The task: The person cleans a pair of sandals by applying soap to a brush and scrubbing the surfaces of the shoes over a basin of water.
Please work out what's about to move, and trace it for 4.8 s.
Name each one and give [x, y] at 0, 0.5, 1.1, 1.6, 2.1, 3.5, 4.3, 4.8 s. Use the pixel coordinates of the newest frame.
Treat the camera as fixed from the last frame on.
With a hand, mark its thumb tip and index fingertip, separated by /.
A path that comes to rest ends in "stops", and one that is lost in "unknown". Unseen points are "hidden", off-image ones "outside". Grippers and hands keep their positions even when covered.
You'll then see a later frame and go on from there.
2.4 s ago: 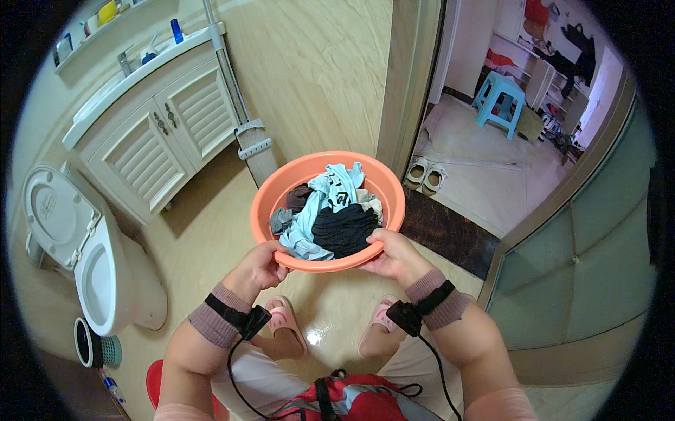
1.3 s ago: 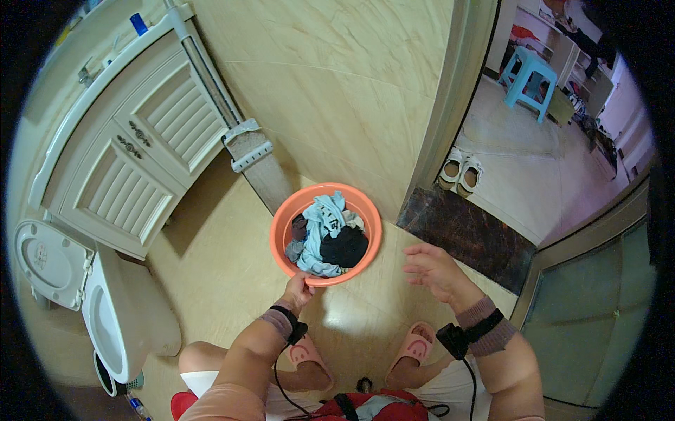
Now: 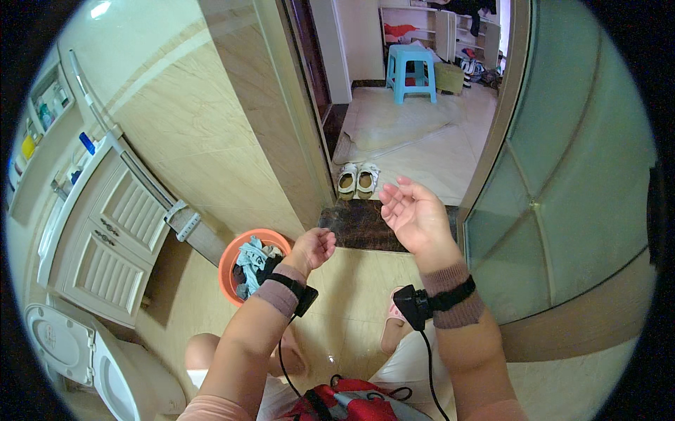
white strappy sandal: [347, 181] [347, 181] [347, 181] [345, 182] [351, 220] [164, 354] outside outside
white strappy sandal: [367, 180] [367, 180] [367, 180] [365, 183] [372, 220] [173, 334] outside outside
left hand: [325, 229]/[328, 231] [349, 223]/[350, 224] [369, 204]/[363, 187] [357, 209]/[357, 202] [372, 248]/[363, 248] [210, 334]/[211, 353] outside outside
right hand: [402, 185]/[399, 178] [408, 195]/[405, 191] [414, 177]/[410, 174] [417, 179]/[411, 178] [407, 181]/[401, 179] [208, 270]/[205, 273] [158, 394]/[158, 394] outside

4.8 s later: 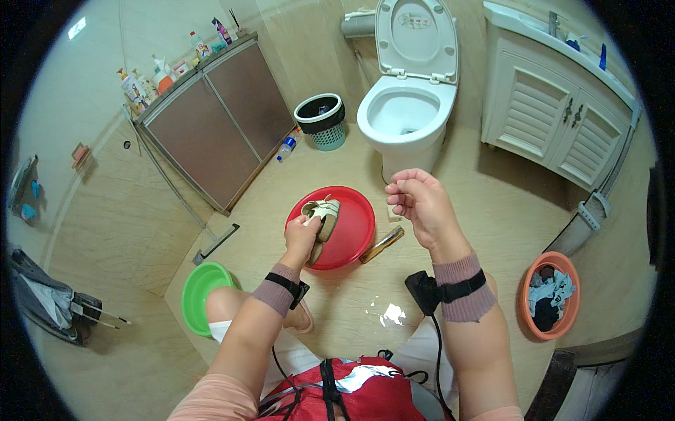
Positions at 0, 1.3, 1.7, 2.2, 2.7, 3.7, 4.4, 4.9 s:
white strappy sandal: [314, 237] [312, 221] [312, 227] [319, 230] [313, 229] stops
white strappy sandal: [324, 219] [339, 212] [345, 222] [345, 226] [340, 214] stops
wooden scrub brush with red and white bristles: [382, 244] [382, 244] [382, 244] [382, 244] [382, 244] [402, 246] [407, 204] [449, 210]
left hand: [317, 217]/[318, 224] [345, 242]/[337, 216] [351, 255]/[348, 230] [353, 259]/[346, 238] [391, 251]/[395, 244] [397, 255]/[397, 248] [396, 234]/[398, 210] [405, 244]/[402, 241]
right hand: [401, 180]/[398, 179] [371, 187]/[367, 187] [373, 193]/[370, 190] [376, 192]/[372, 192] [400, 183]/[396, 180] [414, 187]/[412, 185] [399, 215]/[400, 208] [439, 216]/[441, 208]

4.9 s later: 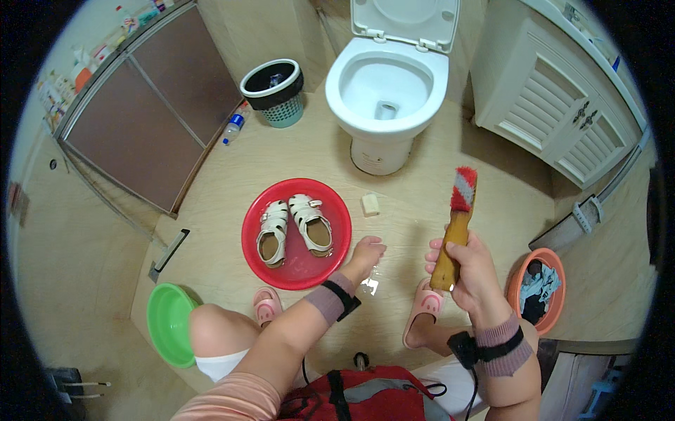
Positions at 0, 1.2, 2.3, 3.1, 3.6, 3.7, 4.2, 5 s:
wooden scrub brush with red and white bristles: [456, 228] [452, 184] [333, 224] [352, 206] [333, 223] [356, 208] [338, 226] [338, 218]
pale bar of soap: [370, 204] [401, 237] [325, 223] [324, 216] [323, 223] [330, 225] [318, 215] [323, 217]
left hand: [386, 246]/[380, 239] [400, 238]/[400, 231] [303, 197]/[335, 194] [295, 196]/[322, 192] [295, 196]/[328, 194] [302, 201]/[332, 200] [290, 196]/[324, 189] [312, 200]/[314, 195]
right hand: [448, 243]/[447, 230] [460, 239]/[451, 227] [361, 248]/[360, 219] [375, 231]/[373, 205] [364, 252]/[360, 226] [378, 230]/[378, 205] [367, 249]/[364, 223] [356, 250]/[356, 223]

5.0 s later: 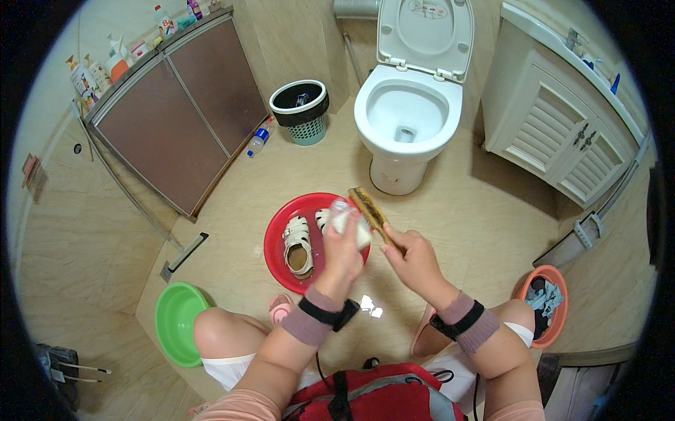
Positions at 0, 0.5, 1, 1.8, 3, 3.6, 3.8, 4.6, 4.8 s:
white strappy sandal: [322, 220] [322, 220] [322, 220] [322, 220] [322, 220] [322, 220] [322, 220] [331, 231] [333, 237]
wooden scrub brush with red and white bristles: [376, 219] [363, 234] [385, 226] [375, 227] [501, 223] [415, 213] stops
pale bar of soap: [353, 225] [336, 228] [359, 232] [352, 230] [416, 256] stops
left hand: [343, 211]/[344, 207] [334, 210]/[335, 208] [353, 213]/[349, 206] [338, 210]/[345, 208] [400, 264]/[399, 261] [318, 273]/[310, 242] [321, 282]/[315, 253] [344, 274]/[339, 240] [340, 276]/[333, 254]
right hand: [381, 255]/[382, 231] [378, 260]/[377, 238] [390, 240]/[386, 228] [387, 249]/[381, 238] [521, 223]/[500, 216] [432, 205]/[411, 204] stops

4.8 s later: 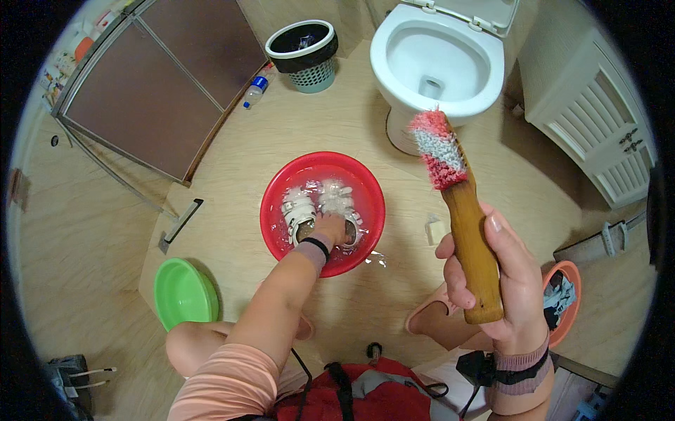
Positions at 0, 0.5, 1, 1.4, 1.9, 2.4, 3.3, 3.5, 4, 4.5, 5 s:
white strappy sandal: [298, 215] [299, 215] [288, 204] [276, 175] [273, 162] [251, 163] [244, 158] [247, 158] [259, 155] [255, 157] [252, 157]
white strappy sandal: [339, 208] [195, 304] stops
wooden scrub brush with red and white bristles: [463, 215] [436, 220] [436, 213] [427, 215] [395, 196] [290, 163] [248, 172] [237, 190] [276, 149] [265, 151] [238, 198]
left hand: [347, 246]/[340, 220] [290, 214]/[297, 213] [273, 206]/[283, 198] [261, 186]/[271, 178] [250, 172]/[265, 159] [222, 169]/[245, 152] [207, 167]/[232, 148] [209, 165]/[237, 145] [217, 162]/[248, 143] [211, 168]/[239, 149] [207, 169]/[235, 149]
right hand: [495, 216]/[460, 200] [471, 215]/[436, 203] [468, 213]/[432, 202] [455, 211]/[421, 202] [413, 188]/[389, 185] [307, 198]/[308, 156] [273, 201]/[268, 173] [264, 213]/[258, 186] [292, 185]/[290, 157] [288, 186]/[282, 157] [268, 234]/[255, 206]

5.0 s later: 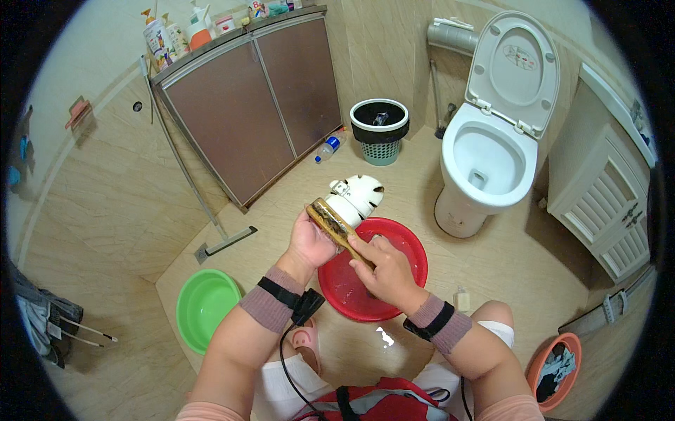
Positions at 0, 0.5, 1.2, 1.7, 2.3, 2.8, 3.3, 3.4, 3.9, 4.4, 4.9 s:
wooden scrub brush with red and white bristles: [340, 232] [367, 207] [350, 221] [352, 216] [342, 230] [369, 208] [372, 205] [364, 209] [378, 198] [339, 232] [357, 211]
right hand: [356, 266]/[352, 241] [377, 241]/[378, 217] [367, 252]/[366, 230] [368, 252]/[366, 229] [359, 263]/[356, 240] [380, 238]/[383, 216] [384, 237]/[385, 213] [375, 243]/[376, 220] [389, 227]/[389, 206] [358, 265]/[354, 242] [374, 247]/[373, 225]

